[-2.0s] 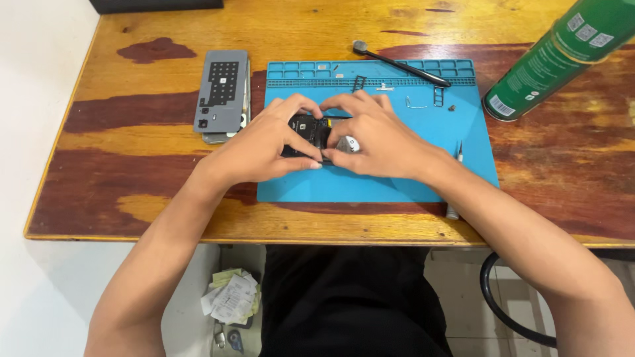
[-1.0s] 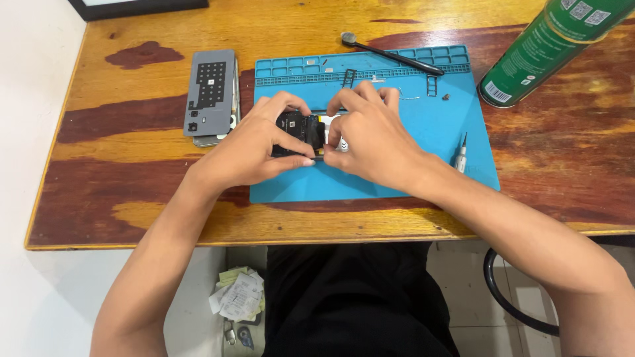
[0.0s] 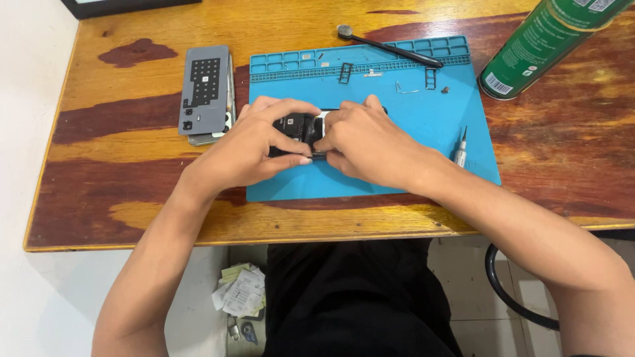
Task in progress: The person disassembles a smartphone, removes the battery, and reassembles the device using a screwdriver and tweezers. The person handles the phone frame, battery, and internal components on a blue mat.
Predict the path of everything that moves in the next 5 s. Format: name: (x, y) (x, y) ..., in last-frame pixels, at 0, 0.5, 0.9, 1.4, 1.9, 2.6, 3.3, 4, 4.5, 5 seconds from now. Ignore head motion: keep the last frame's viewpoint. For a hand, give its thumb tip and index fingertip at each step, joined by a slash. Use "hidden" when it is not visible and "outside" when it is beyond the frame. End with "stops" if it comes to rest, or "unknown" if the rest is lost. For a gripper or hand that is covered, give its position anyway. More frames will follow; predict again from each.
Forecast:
right hand: (334, 160)/(318, 153) (331, 157)/(321, 153) (333, 157)/(324, 153) (332, 158)/(320, 152) (328, 151)/(312, 143) (330, 156)/(316, 153) (333, 157)/(334, 150) (333, 159)/(318, 154) stops

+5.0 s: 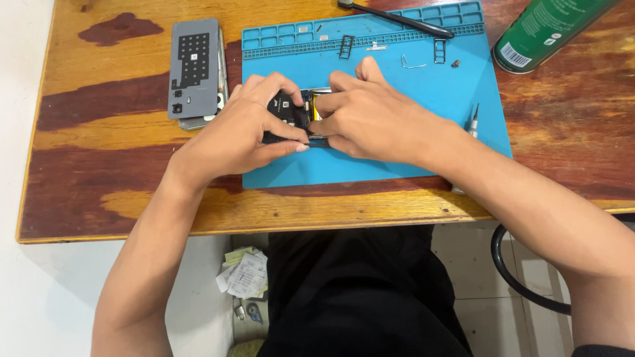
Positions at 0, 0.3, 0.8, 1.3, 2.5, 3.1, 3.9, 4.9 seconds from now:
right hand: (331, 142)/(319, 134) (327, 135)/(322, 127) (324, 141)/(324, 135) (335, 144)/(320, 136) (334, 135)/(335, 126) (338, 142)/(314, 135) (342, 148)/(309, 120) (347, 155)/(326, 83)

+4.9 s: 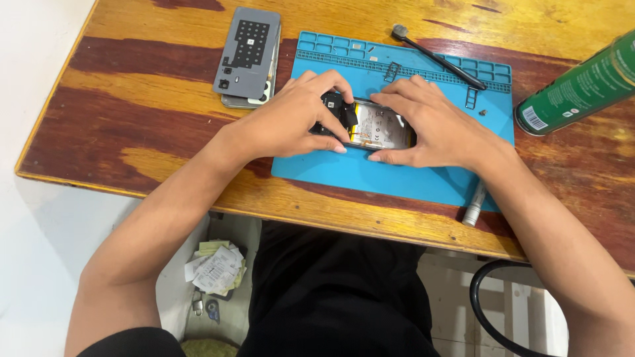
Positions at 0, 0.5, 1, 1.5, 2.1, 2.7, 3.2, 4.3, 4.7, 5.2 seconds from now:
left hand: (338, 155)/(345, 143) (340, 153)/(348, 147) (343, 159)/(343, 148) (343, 156)/(353, 150) (343, 160)/(348, 146) (347, 159)/(360, 118) (345, 153)/(349, 93) stops
right hand: (376, 164)/(373, 97) (377, 165)/(374, 103) (378, 165)/(375, 104) (380, 165)/(369, 101) (377, 171)/(374, 134) (383, 162)/(377, 109) (385, 155)/(381, 88) (376, 157)/(372, 141) (376, 151)/(379, 142) (371, 152)/(378, 144)

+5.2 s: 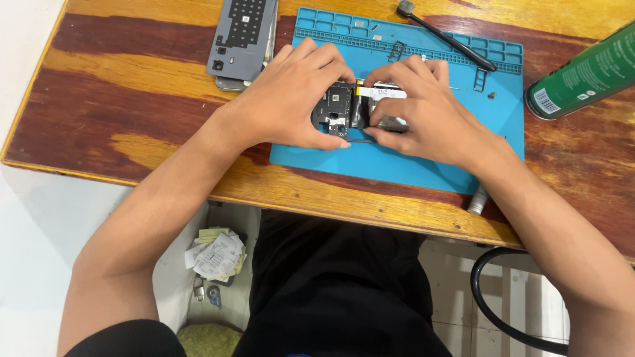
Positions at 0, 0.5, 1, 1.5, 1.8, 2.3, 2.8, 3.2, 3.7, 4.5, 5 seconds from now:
left hand: (342, 147)/(347, 80) (341, 142)/(348, 78) (339, 137)/(349, 74) (340, 144)/(350, 79) (340, 144)/(352, 77) (341, 144)/(348, 78) (336, 144)/(344, 78) (335, 141)/(338, 76) (335, 147)/(336, 76) (329, 138)/(338, 73) (322, 143)/(332, 74)
right hand: (373, 140)/(381, 131) (384, 128)/(385, 109) (401, 146)/(398, 81) (401, 154)/(400, 82) (401, 152)/(400, 81) (395, 136)/(388, 93) (384, 135)/(380, 127) (386, 137)/(380, 130) (386, 138)/(376, 129) (400, 147)/(400, 78) (400, 153)/(398, 84)

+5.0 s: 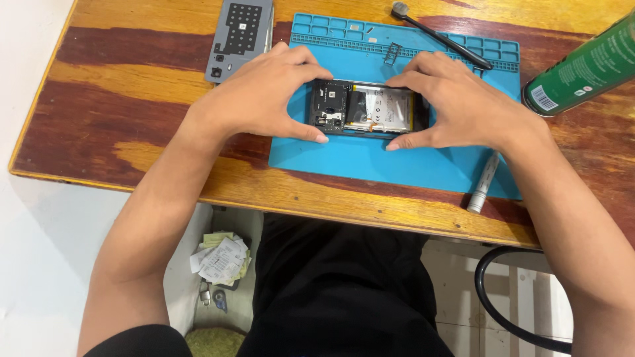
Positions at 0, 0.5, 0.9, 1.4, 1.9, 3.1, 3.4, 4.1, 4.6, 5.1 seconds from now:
opened black smartphone with exposed battery: (369, 109) (369, 109) (369, 108) (370, 108) (369, 105) (370, 107) (373, 104) (404, 45) (400, 50) (396, 55)
left hand: (318, 145)/(326, 76) (319, 148)/(325, 76) (321, 145)/(323, 76) (322, 145)/(322, 76) (322, 141)/(322, 72) (320, 138)/(315, 74) (326, 131)/(328, 71) (389, 45)/outside (387, 48)/outside (384, 44)/outside
right hand: (396, 152)/(391, 84) (385, 138)/(367, 125) (380, 137)/(377, 125) (376, 134)/(378, 120) (378, 134)/(377, 119) (401, 147)/(404, 87) (405, 146)/(400, 81) (427, 89)/(412, 50) (424, 89)/(398, 51) (418, 90)/(394, 62)

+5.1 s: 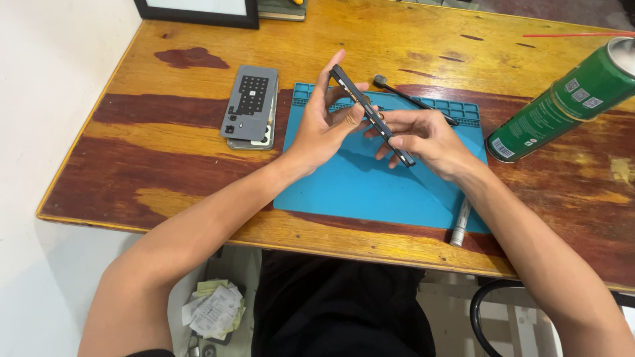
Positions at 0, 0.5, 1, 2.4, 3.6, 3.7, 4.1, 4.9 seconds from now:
opened black smartphone with exposed battery: (372, 115) (373, 114) (376, 119) (387, 126) (374, 114) (373, 108) (351, 111) (350, 130)
left hand: (362, 108)/(339, 52) (360, 102)/(341, 55) (365, 111)/(349, 53) (360, 124)/(362, 94) (346, 104)/(337, 72) (343, 108)/(322, 49) (328, 92)/(310, 45) (344, 105)/(332, 55)
right hand: (391, 141)/(372, 120) (389, 143)/(373, 123) (393, 149)/(370, 117) (415, 156)/(389, 121) (390, 145)/(385, 109) (389, 146)/(384, 105) (359, 156)/(361, 111) (365, 140)/(361, 143)

